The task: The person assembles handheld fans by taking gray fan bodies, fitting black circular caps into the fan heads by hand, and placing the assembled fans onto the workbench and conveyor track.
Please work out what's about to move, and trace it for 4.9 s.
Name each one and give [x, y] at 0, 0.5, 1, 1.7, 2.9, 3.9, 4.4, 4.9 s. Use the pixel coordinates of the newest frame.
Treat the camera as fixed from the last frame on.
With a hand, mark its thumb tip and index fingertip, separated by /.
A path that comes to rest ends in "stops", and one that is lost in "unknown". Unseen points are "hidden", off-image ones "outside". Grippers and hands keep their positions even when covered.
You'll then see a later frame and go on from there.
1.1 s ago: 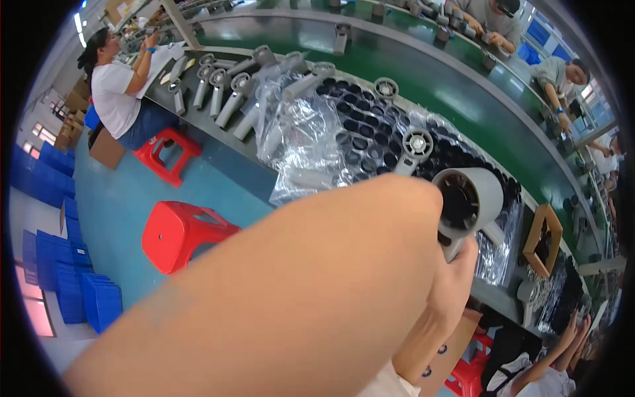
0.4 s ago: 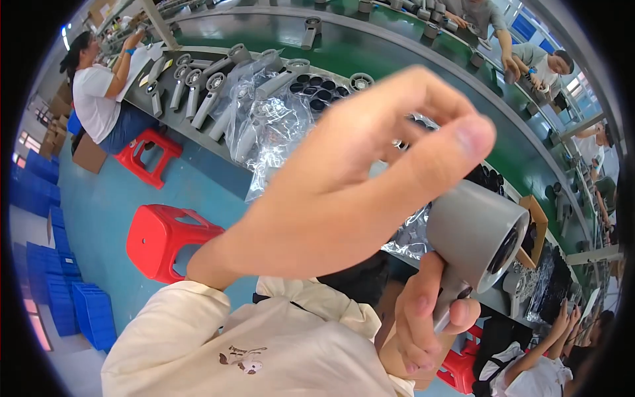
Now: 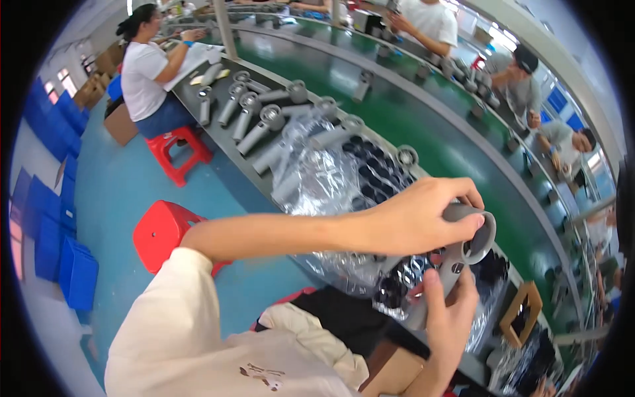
gray handheld fan body: [457, 248] [466, 159] [451, 150] stops
gray handheld fan body: [363, 84] [340, 77] [380, 59] [417, 298] [452, 309] [428, 303] [430, 284] [443, 278]
black circular cap: hidden hidden hidden hidden hidden hidden [492, 286] [492, 303]
small metal part: hidden hidden hidden [501, 365] [486, 331] hidden hidden hidden
left hand: [477, 225]/[475, 212] [346, 80]/[335, 78] [373, 65]/[367, 67] [423, 309]/[422, 304] [437, 325]/[434, 316] [417, 314]/[416, 298] [424, 297]/[425, 290] [437, 299]/[439, 279]
right hand: [432, 267]/[432, 261] [462, 160]/[466, 168] [526, 271]/[526, 277] [500, 365]/[502, 366] [482, 335]/[493, 328] [437, 316]/[453, 312] [490, 284]/[496, 282] [483, 305]/[501, 298]

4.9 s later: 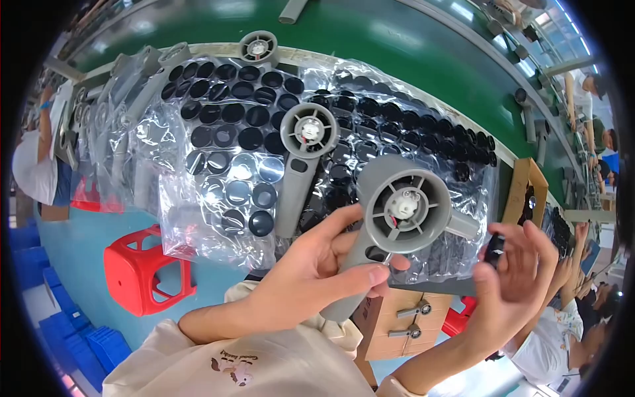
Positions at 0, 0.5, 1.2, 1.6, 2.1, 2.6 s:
gray handheld fan body: [393, 218] [391, 230] [421, 270] [425, 272] [422, 276] [418, 271]
black circular cap: [494, 248] [452, 285] [477, 302] [475, 311] hidden hidden
left hand: [386, 271]/[386, 218] [365, 246]/[384, 207] [385, 294]/[393, 210] [401, 313]/[386, 203] [400, 322]/[378, 203] [389, 312]/[393, 213]
right hand: [478, 255]/[509, 235] [419, 300]/[477, 262] [426, 329]/[500, 283] [425, 341]/[494, 286] [433, 331]/[485, 270] [429, 317]/[480, 273]

